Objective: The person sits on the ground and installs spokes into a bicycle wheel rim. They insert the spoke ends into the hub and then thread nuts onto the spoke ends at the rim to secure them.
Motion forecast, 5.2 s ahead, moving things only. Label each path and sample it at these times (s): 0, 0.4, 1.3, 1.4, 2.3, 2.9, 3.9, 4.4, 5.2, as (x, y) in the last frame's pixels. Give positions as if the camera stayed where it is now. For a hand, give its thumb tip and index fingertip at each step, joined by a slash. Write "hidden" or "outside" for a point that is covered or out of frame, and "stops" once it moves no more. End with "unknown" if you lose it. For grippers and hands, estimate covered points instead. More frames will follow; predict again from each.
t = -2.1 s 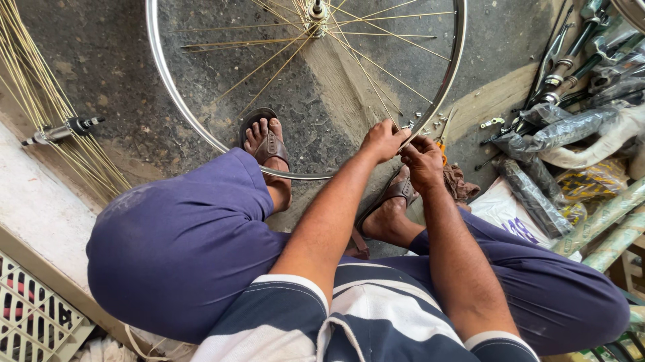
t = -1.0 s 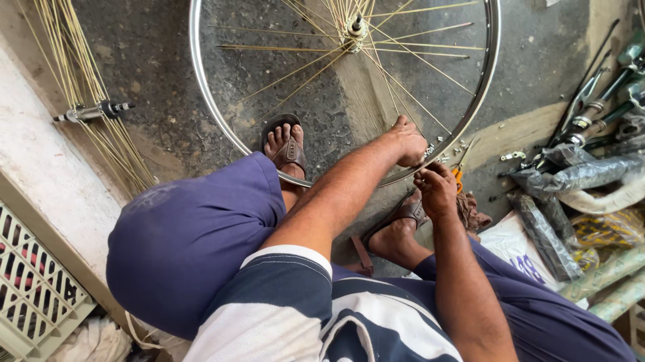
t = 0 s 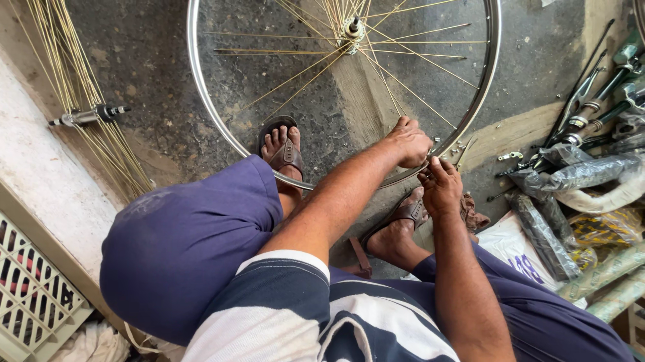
bicycle wheel with silver rim, hub and gold spokes: (348, 32) (348, 30) (344, 36) (345, 36) (342, 36) (349, 35) (347, 45) (352, 48) (361, 47)
left hand: (423, 157)/(420, 155) (430, 153)/(429, 146) (437, 149)/(429, 150) (429, 147)/(426, 147) (438, 147)/(438, 145) (432, 147)/(430, 152) unknown
right hand: (437, 159)/(434, 158) (448, 154)/(444, 153) (451, 151)/(447, 151) (447, 152)/(443, 153) (450, 149)/(431, 166) (448, 148)/(428, 162) (455, 145)/(429, 158) (460, 146)/(434, 159) (453, 171)/(456, 156)

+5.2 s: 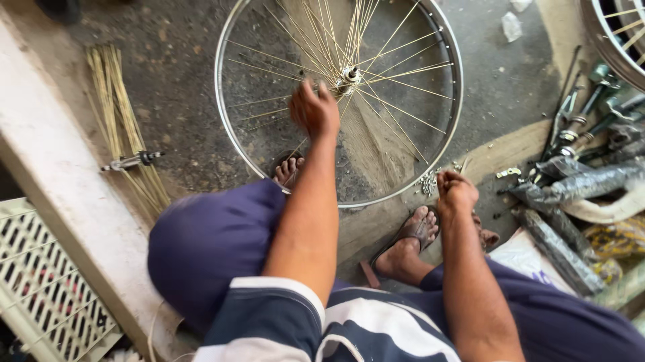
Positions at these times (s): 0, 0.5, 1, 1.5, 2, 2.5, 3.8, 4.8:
bicycle wheel with silver rim, hub and gold spokes: (344, 80) (366, 97) (365, 91) (350, 81) (342, 83) (343, 83) (347, 80) (349, 83)
left hand: (322, 82)/(307, 76) (342, 146)/(342, 147) (410, 168)/(411, 168) (394, 134)/(389, 134) (390, 115)/(403, 95) (389, 114)/(388, 110) (339, 80)/(340, 74) (390, 146)/(389, 149)
right hand: (446, 182)/(447, 168) (452, 165)/(455, 162) (416, 174)/(403, 177) (426, 172)/(426, 171) (467, 127)/(463, 134) (462, 132)/(461, 136) (390, 191)/(393, 189) (383, 196)/(385, 194)

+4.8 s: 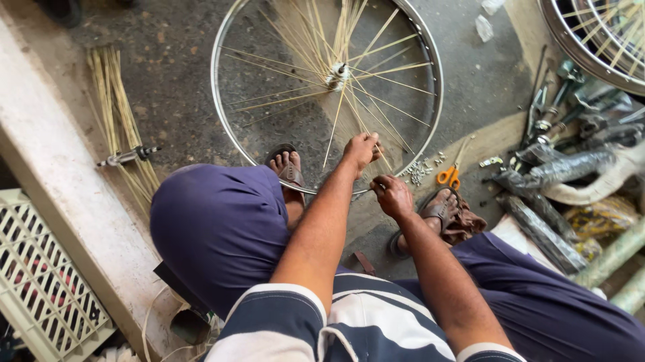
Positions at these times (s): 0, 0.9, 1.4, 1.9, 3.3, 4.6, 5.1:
left hand: (377, 136)/(376, 140) (390, 161)/(387, 165) (391, 156)/(389, 161) (391, 155)/(389, 161) (392, 155)/(390, 160) (402, 155)/(398, 156) (405, 155)/(400, 156)
right hand: (372, 183)/(374, 182) (433, 168)/(434, 161) (415, 178)/(415, 173) (416, 167)/(412, 167) (394, 166)/(405, 164) (418, 166)/(422, 160) (411, 169)/(429, 158)

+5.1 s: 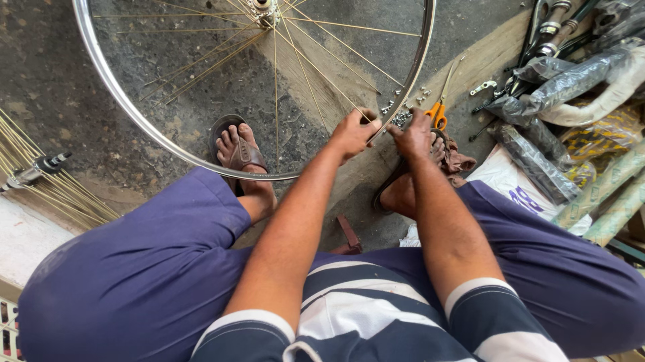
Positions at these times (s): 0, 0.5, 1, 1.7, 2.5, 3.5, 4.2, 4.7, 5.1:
bicycle wheel with silver rim, hub and gold spokes: (260, 15) (263, 15) (262, 12) (266, 6) (268, 11) (270, 12) (258, 29) (260, 36) (258, 36)
handful of small silver spoke nuts: (400, 120) hidden hidden (413, 131) (400, 137) hidden hidden hidden hidden
left hand: (379, 122)/(374, 121) (378, 122)/(371, 123) (380, 119)/(375, 118) (381, 117)/(374, 119) (382, 120)/(376, 120) (348, 134)/(345, 129) (368, 121)/(365, 126) stops
right hand: (390, 127)/(411, 110) (379, 134)/(382, 106) (391, 122)/(391, 117) (421, 120)/(419, 120) (400, 124)/(397, 118) (399, 113)/(398, 105) (386, 146)/(385, 140) (375, 143)/(382, 138) (373, 142)/(382, 138)

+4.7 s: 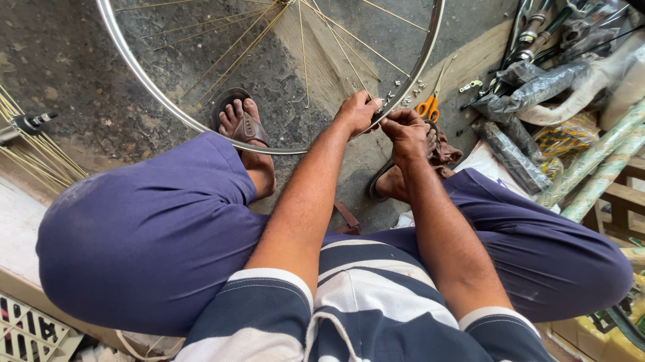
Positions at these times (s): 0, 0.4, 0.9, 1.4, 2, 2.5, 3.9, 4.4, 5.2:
bicycle wheel with silver rim, hub and gold spokes: (278, 5) (277, 4) outside outside outside outside stops
left hand: (380, 101)/(373, 107) (379, 100)/(374, 107) (378, 104)/(375, 104) (382, 105)/(371, 106) (383, 105)/(374, 108) (384, 106)/(374, 110) (386, 107)/(385, 107) (387, 105)/(381, 109) (393, 107)/(381, 101)
right hand: (385, 120)/(392, 116) (383, 119)/(392, 116) (381, 117)/(387, 113) (379, 119)/(382, 111) (380, 121)/(385, 110) (382, 121)/(387, 111) (406, 108)/(405, 104) (413, 101)/(405, 102) (391, 124)/(392, 121)

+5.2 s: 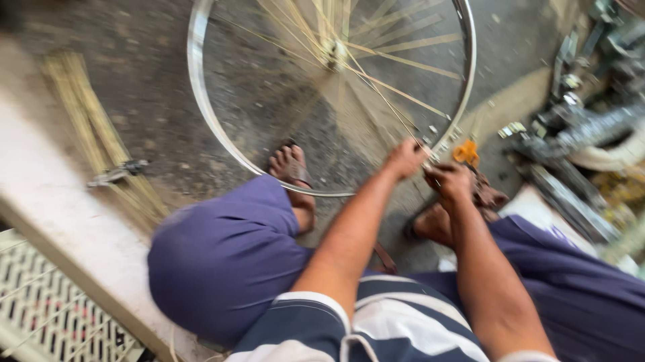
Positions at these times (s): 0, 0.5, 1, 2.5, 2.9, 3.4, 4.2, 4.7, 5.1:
bicycle wheel with silver rim, hub and gold spokes: (334, 55) (337, 59) (336, 60) (331, 61) (335, 62) (341, 62) (334, 61) (334, 66) (341, 69)
left hand: (431, 151)/(420, 145) (370, 98)/(369, 100) (318, 62)/(317, 60) (279, 55)/(284, 54) (330, 111)/(320, 114) (415, 140)/(413, 141) (366, 123)/(351, 115) (364, 103)/(370, 107) (378, 134)/(378, 134)
right hand: (429, 167)/(430, 164) (417, 174)/(417, 170) (416, 175)/(416, 171) (414, 173)/(415, 169) (413, 172)/(413, 168) (418, 176)/(417, 169) (435, 94)/(425, 80) (409, 118)/(397, 111) (402, 157)/(399, 154)

